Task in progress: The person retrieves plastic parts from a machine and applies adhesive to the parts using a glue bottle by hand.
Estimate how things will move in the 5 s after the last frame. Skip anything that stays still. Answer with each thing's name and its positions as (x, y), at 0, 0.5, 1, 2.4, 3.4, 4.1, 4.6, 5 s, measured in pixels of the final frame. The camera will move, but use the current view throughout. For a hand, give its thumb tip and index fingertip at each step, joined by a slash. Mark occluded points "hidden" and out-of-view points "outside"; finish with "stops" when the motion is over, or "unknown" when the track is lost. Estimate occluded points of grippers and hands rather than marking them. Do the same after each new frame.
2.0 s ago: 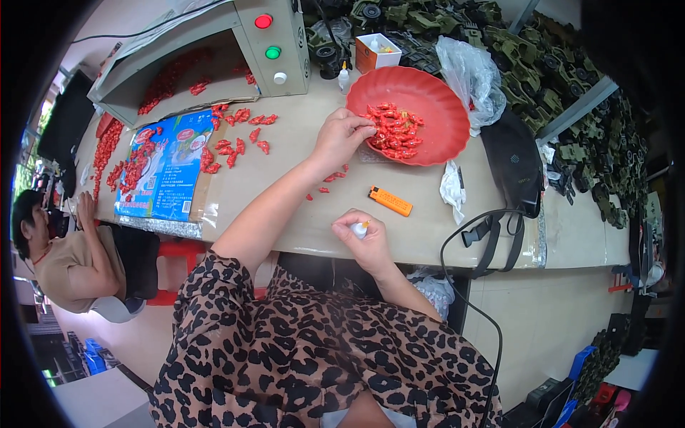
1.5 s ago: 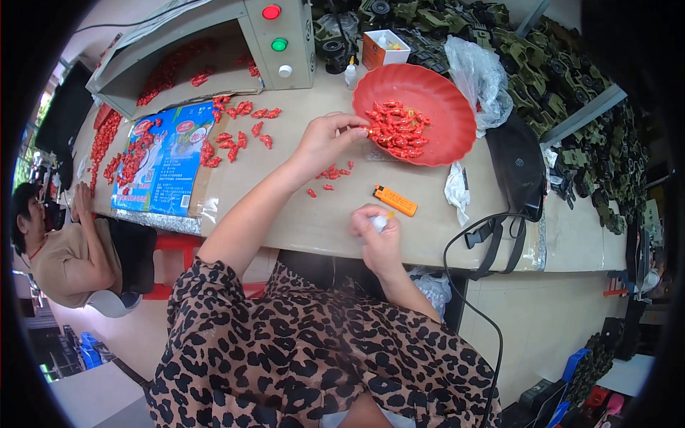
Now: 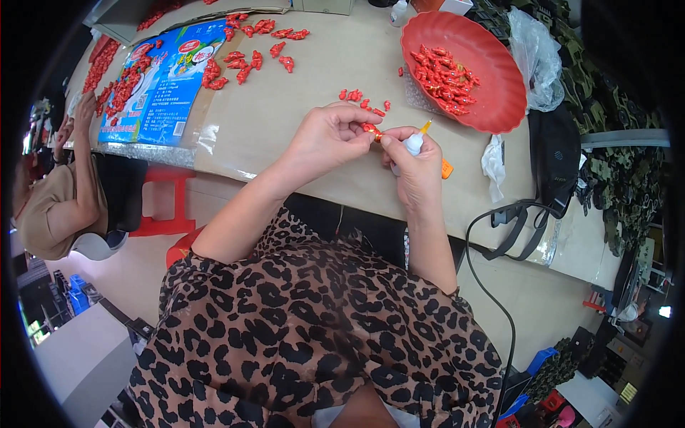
right hand: (386, 140)/(388, 138) (384, 136)/(385, 136) (383, 136)/(385, 136) (386, 139)/(386, 137) (382, 140)/(382, 139) (387, 139)/(387, 137) (392, 141)/(391, 136) (404, 136)/(401, 132)

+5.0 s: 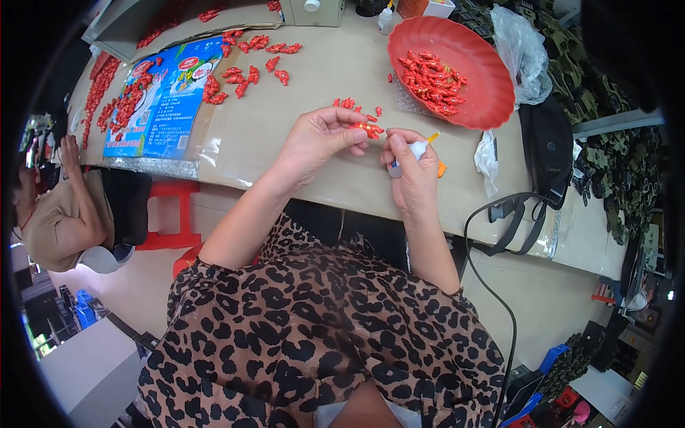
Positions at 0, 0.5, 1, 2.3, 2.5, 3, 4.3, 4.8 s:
white glue bottle with yellow nozzle: (415, 151) (418, 156) (393, 184) (382, 163) (392, 146) (402, 142) (389, 157) (387, 157)
red plastic toy body with gold marks: (369, 128) (412, 80) (415, 131) stops
red plastic toy body with gold marks: hidden hidden hidden hidden (260, 33) (315, 131) (333, 146) (333, 146)
left hand: (366, 134)/(368, 124) (426, 92)/(421, 80) (416, 138)/(415, 127) (257, 4)/(252, 4) (253, 28)/(265, 31) (306, 122)/(324, 114) (344, 155)/(334, 142) (342, 155)/(332, 143)
right hand: (395, 140)/(392, 136) (401, 146)/(399, 146) (366, 196)/(369, 192) (391, 168)/(381, 147) (398, 152)/(395, 128) (417, 145)/(410, 131) (380, 160)/(393, 148) (377, 161)/(392, 149)

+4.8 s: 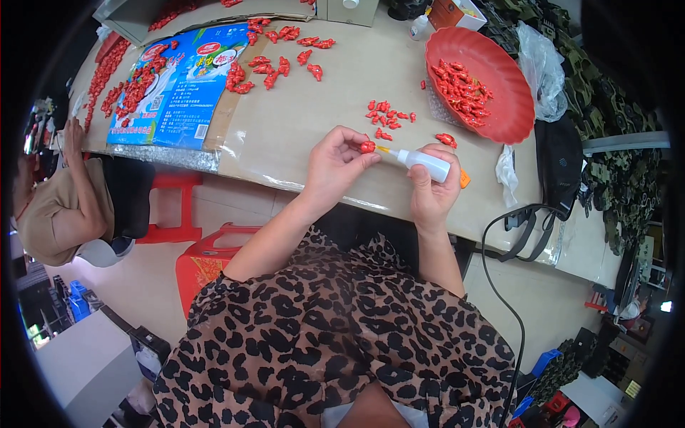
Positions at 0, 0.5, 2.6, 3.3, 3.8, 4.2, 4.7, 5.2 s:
left hand: (376, 157)/(367, 144) (376, 157)/(367, 142) (355, 138)/(369, 145) (354, 138)/(367, 143) (353, 139)/(367, 143) (354, 138)/(366, 141) (356, 144)/(363, 137) (356, 145)/(361, 137)
right hand: (415, 168)/(428, 156) (414, 167)/(428, 157) (421, 156)/(426, 147) (418, 159)/(425, 150) (419, 158)/(425, 149) (423, 156)/(428, 147) (422, 158)/(429, 150) (416, 159)/(425, 151)

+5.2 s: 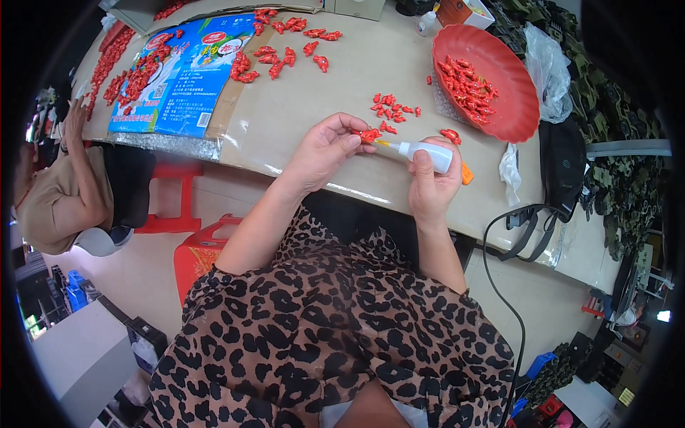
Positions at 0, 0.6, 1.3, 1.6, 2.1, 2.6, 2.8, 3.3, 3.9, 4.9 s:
white glue bottle with yellow nozzle: (428, 155) (439, 150) (407, 137) (391, 135) (429, 153) (430, 169) (425, 174) stops
red plastic toy body with gold marks: (368, 136) (367, 134) (343, 124) (341, 123) (365, 133) (388, 154) stops
small red plastic piece: (387, 128) (387, 128) (382, 126) (391, 128) (407, 131) (404, 150) (398, 156) stops
left hand: (360, 137)/(365, 129) (361, 136)/(365, 128) (331, 117)/(343, 114) (327, 116)/(339, 112) (353, 126)/(367, 122) (377, 147)/(388, 143) (377, 152)/(385, 148) (379, 155)/(386, 151) (378, 155)/(384, 149) (377, 154)/(393, 147)
right hand: (421, 153)/(429, 146) (433, 152)/(439, 140) (388, 140)/(395, 133) (379, 138)/(389, 130) (417, 138)/(415, 132) (417, 153)/(411, 156) (409, 157)/(403, 162) (409, 163)/(406, 169) (406, 161)/(407, 165) (402, 162)/(405, 167)

